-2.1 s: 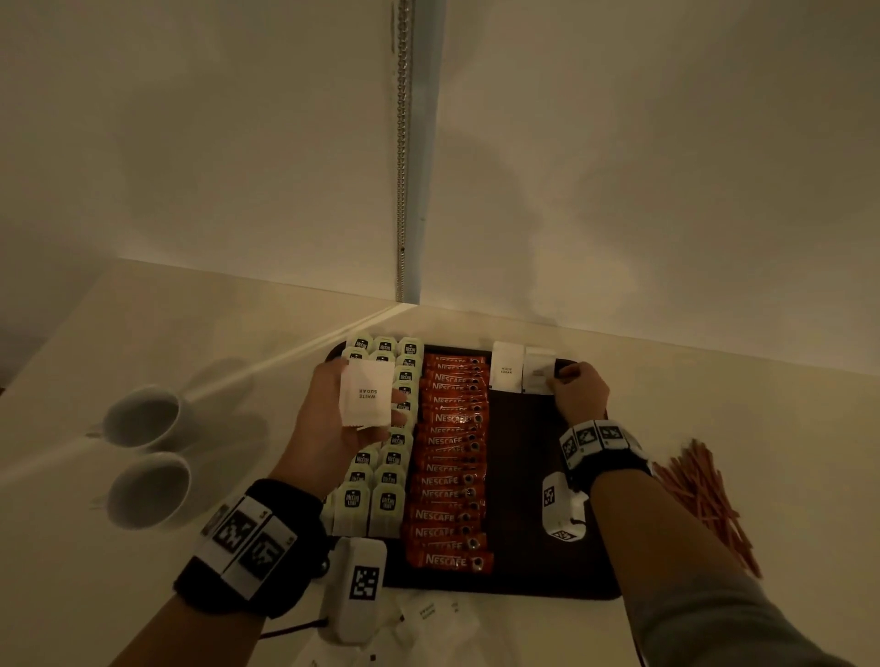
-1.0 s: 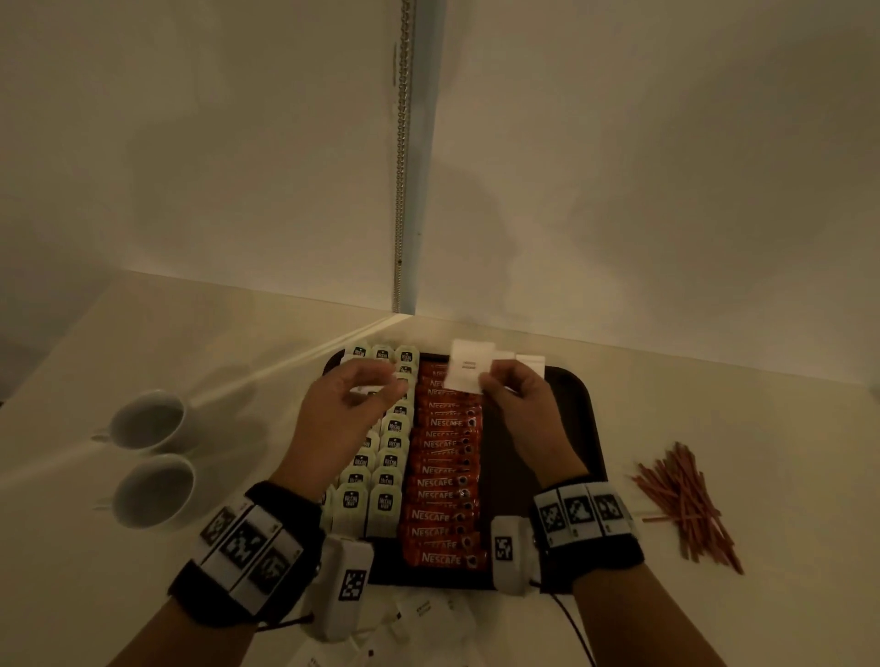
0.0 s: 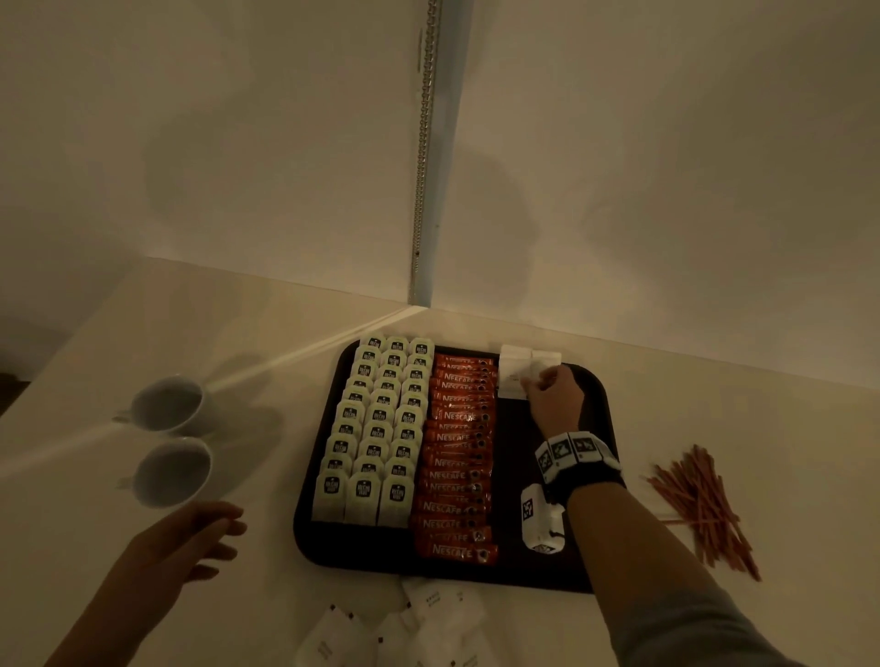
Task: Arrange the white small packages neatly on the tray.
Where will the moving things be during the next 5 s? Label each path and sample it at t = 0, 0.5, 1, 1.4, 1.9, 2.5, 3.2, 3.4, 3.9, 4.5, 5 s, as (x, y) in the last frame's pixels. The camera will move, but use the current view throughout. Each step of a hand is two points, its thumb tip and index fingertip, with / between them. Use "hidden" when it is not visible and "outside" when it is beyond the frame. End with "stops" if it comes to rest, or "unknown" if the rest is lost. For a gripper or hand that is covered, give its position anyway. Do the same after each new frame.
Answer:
bunch of white sugar packets: hidden (435, 658) outside (384, 650) (378, 564) (412, 435) (411, 420) (423, 414) (414, 408) (379, 383) (393, 379)
white sugar packet: hidden hidden hidden hidden hidden (431, 409) (487, 370) (480, 383) (485, 384) (553, 383) (544, 378)
left hand: (215, 528)/(236, 521) (162, 597)/(188, 588) (124, 653)/(151, 642) (170, 613)/(192, 607) (403, 543)/(425, 531) (419, 402)/(447, 395) (435, 397)/(440, 380) (453, 388)/(456, 382) (428, 384)/(437, 366) (385, 367)/(399, 356) (396, 380)/(398, 351)
right hand: (526, 378)/(541, 377) outside/(420, 607) outside/(366, 625) outside/(377, 625) (362, 546)/(353, 505) (432, 424)/(444, 373) (484, 383)/(489, 364) (470, 396)/(482, 362) (492, 402)/(484, 389) (564, 396)/(566, 391) (559, 391)/(569, 391)

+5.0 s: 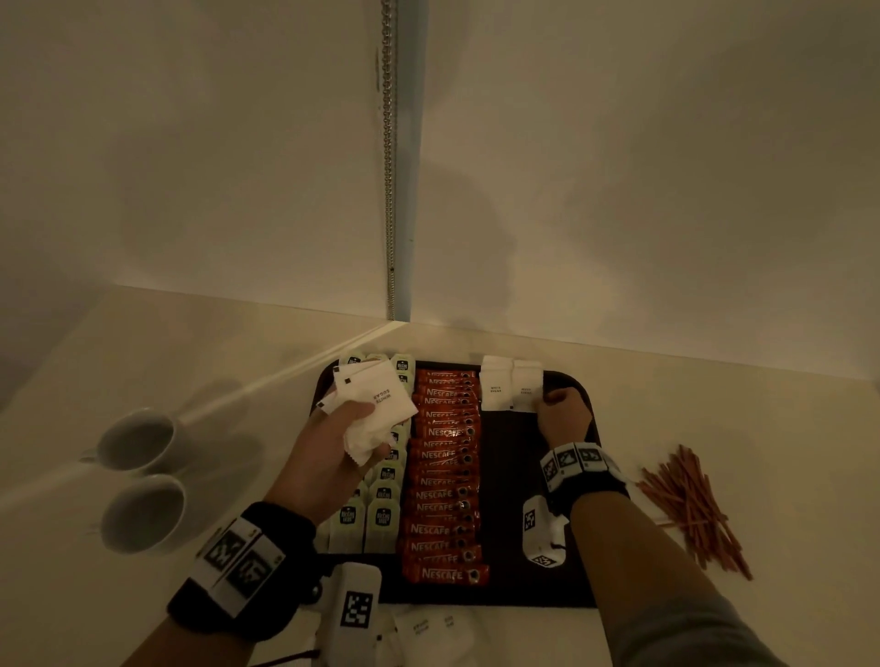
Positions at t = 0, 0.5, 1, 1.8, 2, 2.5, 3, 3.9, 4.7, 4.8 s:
bunch of white sugar packets: (369, 404) (368, 393) (389, 423) (379, 424) (378, 420) (375, 414) (362, 410) (376, 427) (369, 415) (372, 411)
white sugar packet: hidden (412, 380) (429, 376) (529, 382) (509, 401) (498, 397) stops
white sugar packet: hidden hidden hidden hidden hidden hidden (407, 390) (480, 375) (529, 401) (527, 400)
left hand: (372, 405)/(373, 375) (396, 388)/(387, 340) (413, 396)/(419, 377) (384, 411)/(404, 378) (379, 412)/(397, 371) (375, 405)/(379, 381) (390, 396)/(388, 374) (386, 411)/(405, 385) (374, 409)/(378, 371) (372, 407)/(378, 374)
right hand: (543, 402)/(552, 400) (420, 390)/(426, 375) (424, 349)/(423, 340) (536, 394)/(536, 382) (521, 411)/(524, 402) (514, 406)/(525, 401) (418, 397)/(421, 394) (496, 383)/(487, 369) (547, 409)/(550, 407) (545, 407)/(551, 408)

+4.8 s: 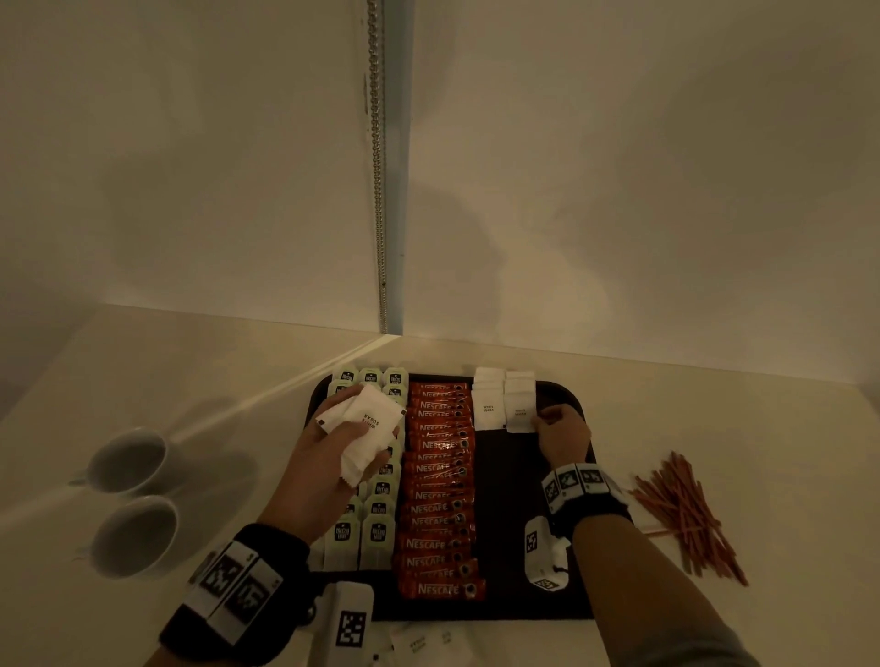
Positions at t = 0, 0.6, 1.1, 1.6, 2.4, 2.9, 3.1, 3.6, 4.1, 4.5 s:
bunch of white sugar packets: (364, 426) (350, 420) (343, 403) (358, 440) (355, 435) (368, 426) (369, 423) (370, 425) (359, 422) (364, 428)
white sugar packet: hidden (392, 407) (401, 399) (448, 397) (488, 418) hidden hidden hidden hidden (486, 425)
white sugar packet: hidden hidden hidden hidden hidden hidden (394, 427) (411, 413) (409, 423) (509, 403)
left hand: (365, 422)/(370, 389) (379, 410)/(373, 399) (374, 398)/(373, 389) (371, 419)/(376, 394) (354, 423)/(360, 404) (370, 421)/(376, 402) (378, 411)/(385, 398) (388, 423)/(389, 395) (380, 426)/(379, 406) (366, 423)/(370, 404)
right hand: (538, 418)/(543, 418) (408, 402)/(397, 385) (408, 414)/(404, 397) (459, 414)/(455, 404) (504, 427)/(509, 422) (456, 389)/(458, 399) (403, 412)/(400, 394) (416, 424)/(416, 406) (422, 429)/(413, 422) (522, 415)/(515, 405)

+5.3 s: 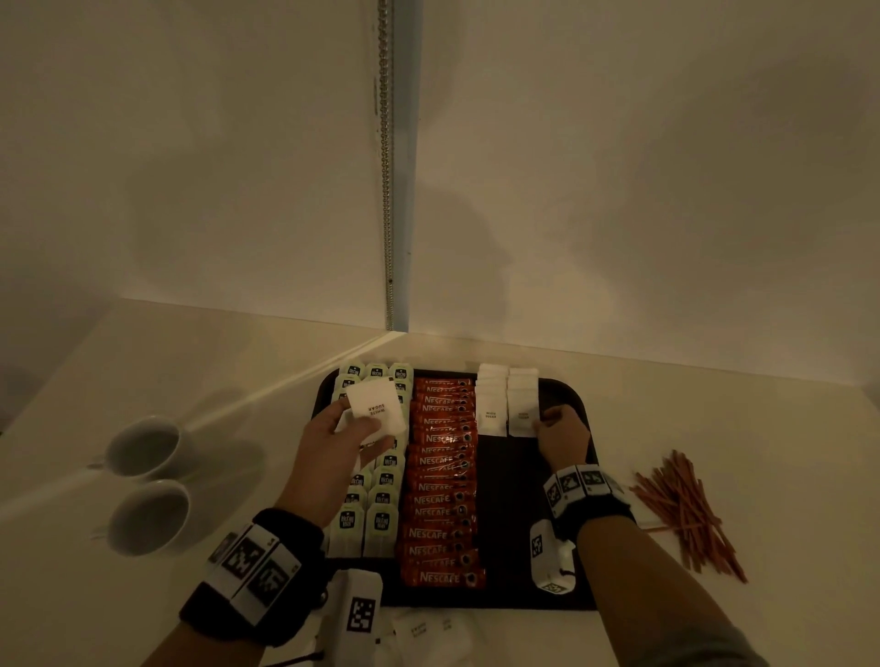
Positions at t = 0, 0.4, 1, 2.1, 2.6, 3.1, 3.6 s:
bunch of white sugar packets: (374, 411) (394, 409) hidden hidden hidden hidden hidden
white sugar packet: hidden (398, 406) (401, 410) (513, 422) (493, 426) (486, 430) (486, 430)
white sugar packet: hidden hidden hidden (361, 431) (355, 431) (377, 418) (398, 428)
left hand: (377, 418)/(378, 395) (388, 418)/(392, 405) (390, 402)/(392, 401) (348, 393)/(374, 386) (326, 386)/(369, 391) (373, 416)/(378, 406) (400, 399)/(405, 401)
right hand: (540, 423)/(547, 419) (476, 380)/(478, 376) (413, 426)/(418, 418) (529, 428)/(532, 422) (507, 431)/(514, 428) (468, 396)/(472, 396) (410, 432)/(414, 426)

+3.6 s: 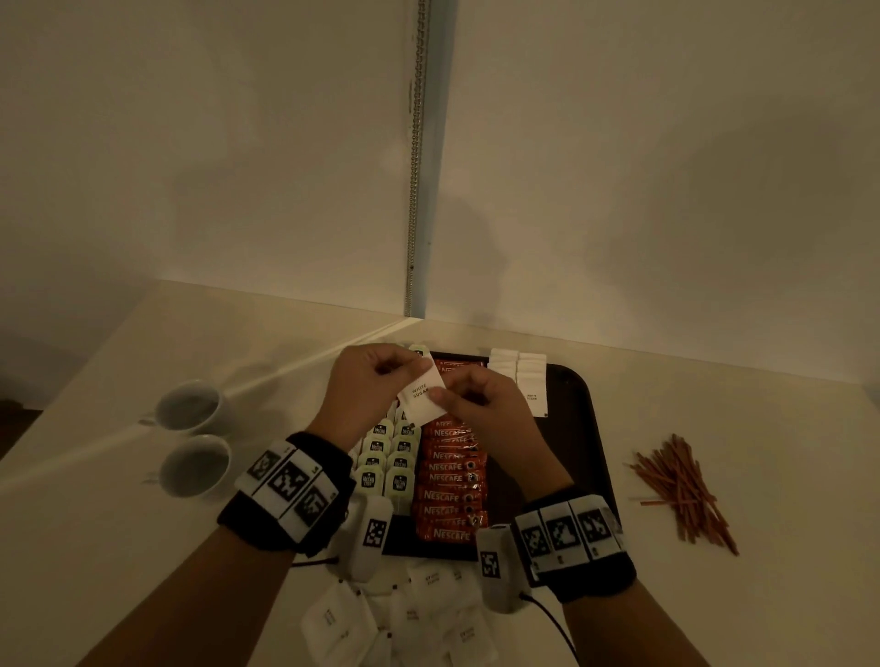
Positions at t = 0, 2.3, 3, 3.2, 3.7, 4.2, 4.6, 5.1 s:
white sugar packet: (421, 393) hidden (533, 401) stops
bunch of white sugar packets: hidden (457, 616) (457, 616) (457, 616) (469, 611) (479, 607) (470, 506) (438, 426)

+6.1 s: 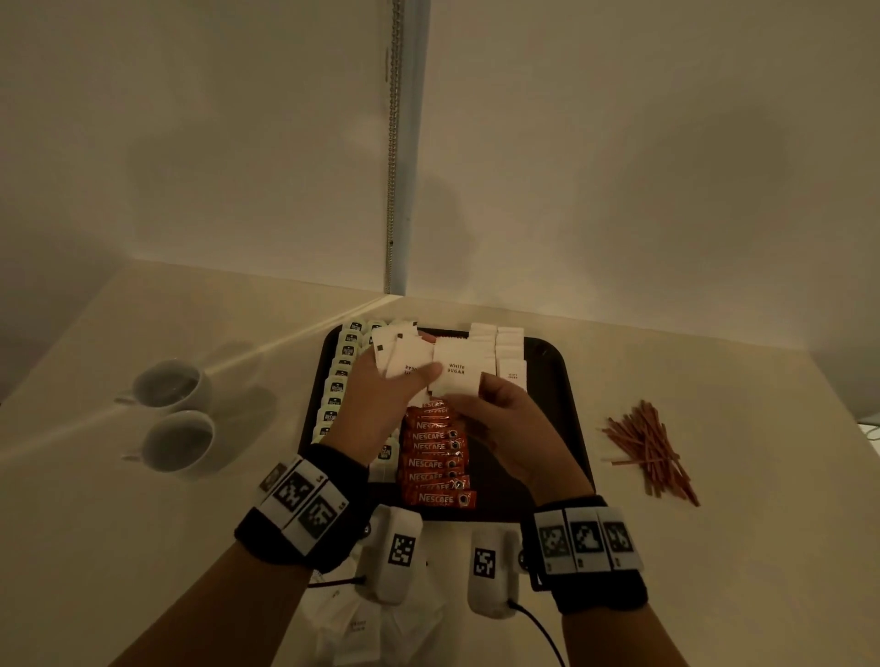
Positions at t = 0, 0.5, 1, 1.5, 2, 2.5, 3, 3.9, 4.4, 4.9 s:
bunch of white sugar packets: (400, 359) (386, 374) (373, 391) (369, 389) (377, 373) (382, 352) (375, 368) (365, 373) (362, 356) (358, 368)
white sugar packet: (457, 367) (468, 377) (487, 388) (485, 386) hidden hidden hidden (485, 387) hidden hidden
white sugar packet: hidden hidden hidden hidden (418, 372) (428, 352) (475, 357) (514, 386) (505, 383) (505, 383)
white sugar packet: hidden hidden hidden hidden hidden hidden hidden (371, 371) (400, 373) (405, 362)
left hand: (439, 365)/(433, 340) (417, 364)/(416, 347) (375, 366)/(398, 356) (378, 376)/(396, 354) (412, 367)/(408, 348) (413, 348)/(405, 332) (384, 339)/(397, 338) (360, 357)/(383, 349) (384, 360)/(390, 346) (388, 371)/(383, 356)
right hand: (453, 396)/(447, 377) (479, 393)/(475, 386) (501, 396)/(505, 390) (499, 394)/(510, 388) (425, 350)/(418, 351) (426, 375)/(426, 358) (483, 369)/(477, 362) (530, 391)/(537, 390) (408, 343)/(405, 347) (399, 393)/(411, 375)

